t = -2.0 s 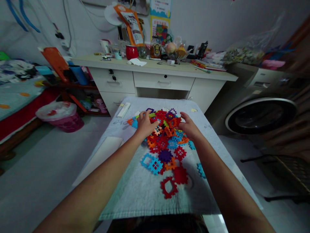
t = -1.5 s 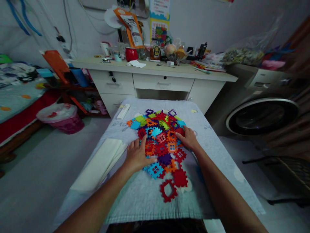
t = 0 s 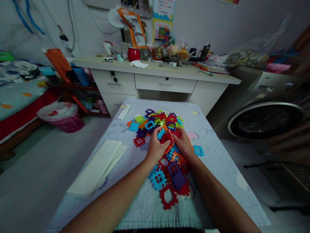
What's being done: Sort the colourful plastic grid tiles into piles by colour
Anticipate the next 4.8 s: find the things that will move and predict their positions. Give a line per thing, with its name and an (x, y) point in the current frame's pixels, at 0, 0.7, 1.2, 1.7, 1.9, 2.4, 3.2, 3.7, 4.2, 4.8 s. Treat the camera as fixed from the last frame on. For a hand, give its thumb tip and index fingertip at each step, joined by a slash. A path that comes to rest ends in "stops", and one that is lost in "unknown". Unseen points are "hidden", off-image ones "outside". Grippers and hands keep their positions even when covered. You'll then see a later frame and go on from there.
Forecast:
heap of colourful plastic grid tiles: (164, 139) (159, 132) (159, 137) (158, 135) (159, 136) (161, 141) (160, 145) (160, 148) (160, 148) (162, 151)
left hand: (169, 140)/(161, 128) (154, 118)/(149, 106) (139, 117)/(138, 113) (144, 120)/(139, 118) (149, 119)/(145, 116) (146, 113)/(145, 111) (152, 121)/(151, 119) (149, 139)/(141, 126) (153, 146)/(145, 128) (148, 129)/(143, 118)
right hand: (171, 135)/(175, 128) (162, 115)/(164, 111) (170, 115)/(168, 112) (167, 117)/(169, 115) (166, 126)/(168, 121) (169, 119)/(168, 120) (162, 121)/(162, 121) (158, 109)/(158, 109) (150, 118)/(151, 114) (162, 127)/(159, 127)

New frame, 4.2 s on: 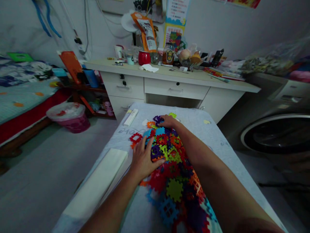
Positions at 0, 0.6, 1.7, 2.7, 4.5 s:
heap of colourful plastic grid tiles: (170, 162) (172, 166) (167, 163) (174, 167) (171, 156)
left hand: (162, 160)/(154, 138) (157, 139)/(152, 126) (152, 130)/(145, 124) (166, 157)/(165, 139) (178, 187)/(186, 165)
right hand: (158, 126)/(159, 120) (172, 138)/(169, 137) (167, 122)/(169, 120) (185, 154)/(185, 139) (193, 165)/(190, 156)

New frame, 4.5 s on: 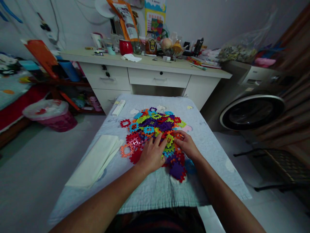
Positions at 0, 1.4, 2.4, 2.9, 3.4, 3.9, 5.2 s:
heap of colourful plastic grid tiles: (156, 135) (155, 132) (157, 128) (158, 130) (156, 129) (155, 128) (155, 132)
left hand: (162, 157)/(168, 140) (147, 165)/(143, 134) (162, 146)/(159, 130) (156, 152)/(151, 131) (150, 160)/(149, 134) (156, 153)/(151, 130) (141, 117)/(139, 116)
right hand: (173, 139)/(172, 133) (177, 177)/(180, 143) (171, 142)/(169, 130) (180, 164)/(185, 138) (171, 150)/(179, 130) (167, 136)/(166, 128) (171, 114)/(169, 110)

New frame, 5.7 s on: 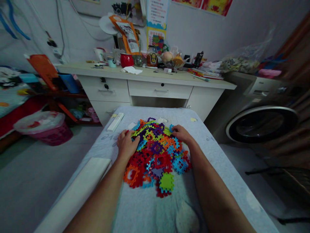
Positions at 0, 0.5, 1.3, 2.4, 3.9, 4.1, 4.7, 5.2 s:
heap of colourful plastic grid tiles: (155, 152) (155, 153) (155, 158) (153, 159) (154, 164) stops
left hand: (137, 136)/(134, 132) (139, 135)/(136, 132) (144, 136)/(143, 131) (141, 136)/(139, 129) (145, 136)/(145, 130) (146, 138)/(146, 130) (146, 138)/(146, 130) (144, 136)/(144, 129)
right hand: (174, 134)/(171, 133) (165, 138)/(161, 135) (166, 133)/(167, 130) (152, 120)/(154, 116) (164, 131)/(166, 126) (159, 136)/(160, 127) (167, 132)/(164, 125) (164, 135)/(165, 130)

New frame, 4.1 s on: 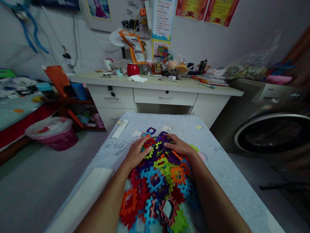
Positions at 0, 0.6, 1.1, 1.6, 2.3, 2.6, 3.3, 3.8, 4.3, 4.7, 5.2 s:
solid purple tile: (164, 137) (164, 137) (164, 137) (164, 137) (164, 137) (163, 134) (167, 133) (174, 127) (165, 132) (164, 133) (170, 126)
right hand: (164, 145)/(165, 135) (173, 142)/(169, 134) (169, 144)/(169, 138) (185, 145)/(187, 139) (176, 137)/(173, 136) (165, 138)/(162, 130) (168, 133)/(166, 134) (174, 126)/(175, 125) (173, 129)/(174, 123) (166, 137)/(164, 132) (172, 125)/(171, 130)

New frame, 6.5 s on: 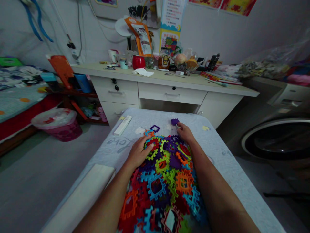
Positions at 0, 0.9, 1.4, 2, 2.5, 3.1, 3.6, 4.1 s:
purple open-centre tile: hidden (175, 139) (180, 127) (179, 122) (179, 126) (175, 125) stops
purple open-centre tile: hidden hidden (179, 141) (179, 141) (179, 141) (179, 141) (178, 133) (177, 126)
right hand: (178, 130)/(176, 124) (178, 140)/(176, 138) (180, 129)/(181, 127) (175, 133)/(173, 124) (183, 129)/(180, 125) (181, 139)/(182, 139) (179, 134)/(180, 133) (179, 130)/(177, 124)

